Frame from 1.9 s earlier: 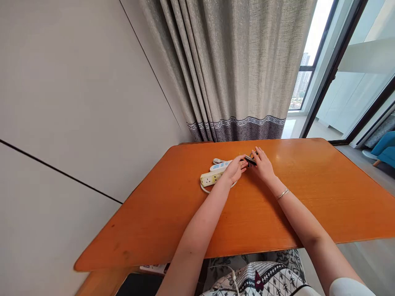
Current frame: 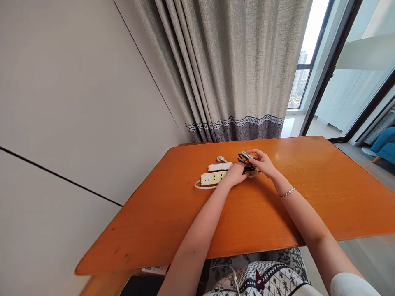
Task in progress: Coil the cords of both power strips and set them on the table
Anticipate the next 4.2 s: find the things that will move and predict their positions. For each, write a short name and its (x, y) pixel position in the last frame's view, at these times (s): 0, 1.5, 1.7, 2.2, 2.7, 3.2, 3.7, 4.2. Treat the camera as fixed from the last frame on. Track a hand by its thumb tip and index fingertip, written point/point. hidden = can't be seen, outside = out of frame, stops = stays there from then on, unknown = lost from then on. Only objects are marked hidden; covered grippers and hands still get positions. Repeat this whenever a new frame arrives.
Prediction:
cream and yellow power strip with black cord: (215, 178) (210, 179) (210, 179) (212, 178) (219, 182) (228, 187) (226, 183) (220, 182)
left hand: (248, 173)/(250, 167) (234, 170)/(233, 170) (238, 175)/(240, 174) (246, 178)/(246, 176) (236, 154)/(235, 162) (224, 151)/(228, 162) (216, 147)/(220, 158) (201, 142)/(206, 155)
right hand: (247, 161)/(246, 154) (259, 154)/(258, 149) (248, 161)/(252, 162) (247, 162)/(247, 153) (262, 146)/(259, 140) (250, 161)/(247, 160) (247, 173)/(243, 167) (248, 176)/(247, 180)

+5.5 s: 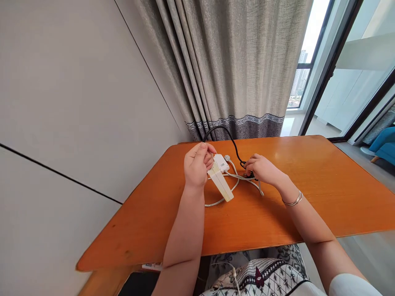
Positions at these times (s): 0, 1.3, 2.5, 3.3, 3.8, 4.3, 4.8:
cream and yellow power strip with black cord: (220, 182) (222, 183) (209, 171) (219, 194) (232, 196) (222, 186) (233, 191)
left hand: (208, 141)/(213, 154) (214, 143)/(219, 155) (165, 134)/(177, 147) (209, 153)/(216, 166) (225, 156)/(226, 172) (208, 141)/(214, 150) (247, 164)/(251, 173)
right hand: (252, 170)/(247, 178) (259, 144)/(255, 148) (305, 130)/(300, 134) (284, 140)/(283, 138) (240, 168)/(240, 148) (254, 170)/(251, 171) (256, 172)/(251, 168)

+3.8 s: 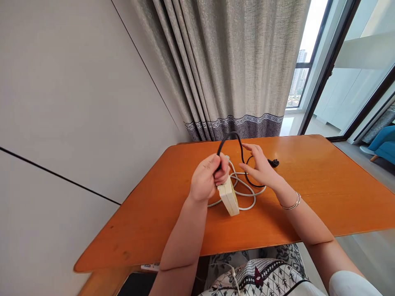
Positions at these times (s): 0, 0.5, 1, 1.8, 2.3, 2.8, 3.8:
cream and yellow power strip with black cord: (228, 197) (220, 187) (230, 192) (244, 209) (240, 208) (231, 199) (232, 188)
left hand: (221, 157)/(223, 172) (204, 141)/(211, 151) (243, 165)/(248, 173) (249, 162)/(245, 177) (248, 164)/(245, 178) (193, 144)/(193, 162) (213, 146)/(218, 164)
right hand: (238, 168)/(238, 149) (253, 170)/(249, 171) (253, 172)/(248, 168) (258, 157)/(251, 157) (257, 158)/(254, 164) (260, 152)/(253, 142) (244, 183)/(236, 172)

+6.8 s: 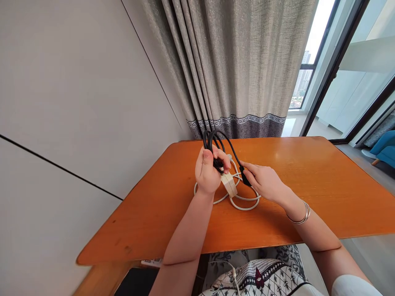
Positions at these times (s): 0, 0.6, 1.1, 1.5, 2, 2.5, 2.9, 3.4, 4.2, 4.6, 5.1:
cream and yellow power strip with black cord: (229, 184) (235, 193) (240, 202) (245, 210) (241, 205) (241, 201) (240, 198) (239, 199) (237, 199) stops
left hand: (204, 142)/(213, 157) (251, 174)/(251, 167) (239, 160)/(240, 166) (239, 149)/(237, 168) (245, 149)/(248, 161) (245, 153)/(243, 150) (250, 173)/(256, 158) (259, 185)/(264, 157) (248, 155)/(254, 155) (247, 166)/(255, 153) (247, 154)/(250, 155)
right hand: (244, 171)/(238, 163) (249, 172)/(246, 171) (248, 207)/(245, 160) (255, 164)/(257, 144) (259, 149)/(253, 150) (263, 147)/(259, 147) (267, 143)/(263, 143) (270, 140)/(268, 142) (263, 145)/(259, 146) (263, 145)/(259, 145) (261, 146)/(255, 145)

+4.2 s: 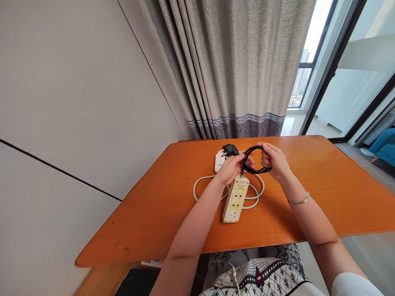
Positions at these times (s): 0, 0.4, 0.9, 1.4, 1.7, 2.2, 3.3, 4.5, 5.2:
cream and yellow power strip with black cord: (236, 199) (235, 200) (234, 200) (233, 187) (232, 180) (240, 163) (250, 158) (258, 145) (256, 147)
left hand: (246, 154)/(253, 155) (246, 166)/(253, 152) (246, 154)/(249, 155) (222, 143)/(223, 143) (206, 140)/(206, 139) (221, 144)/(223, 143) (238, 152)/(242, 160) (250, 155)/(247, 154) (248, 158)/(243, 154)
right hand: (262, 145)/(258, 145) (261, 144)/(257, 144) (260, 145)/(254, 145) (234, 182)/(230, 166) (231, 195)/(231, 177) (247, 170)/(244, 152) (252, 156)/(256, 143) (262, 144)/(267, 142) (259, 146)/(267, 144)

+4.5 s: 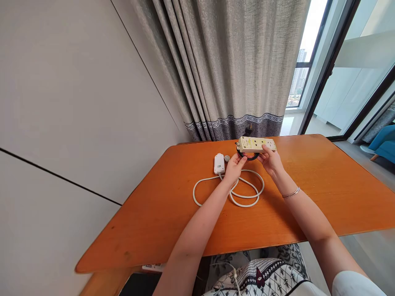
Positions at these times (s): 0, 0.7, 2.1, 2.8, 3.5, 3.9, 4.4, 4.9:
cream and yellow power strip with black cord: (256, 146) (254, 148) (264, 144) (300, 153) stops
left hand: (248, 156)/(246, 155) (247, 159)/(242, 155) (250, 159)/(245, 151) (252, 164)/(251, 158) (246, 161)/(244, 156) (221, 161)/(218, 156) (223, 174)/(228, 174) (229, 180)/(228, 175)
right hand: (261, 144)/(266, 143) (257, 147)/(266, 144) (269, 142)/(275, 142) (301, 151)/(313, 153) (308, 153)/(321, 156) (288, 141)/(288, 136) (234, 210)/(238, 200) (255, 153)/(251, 152)

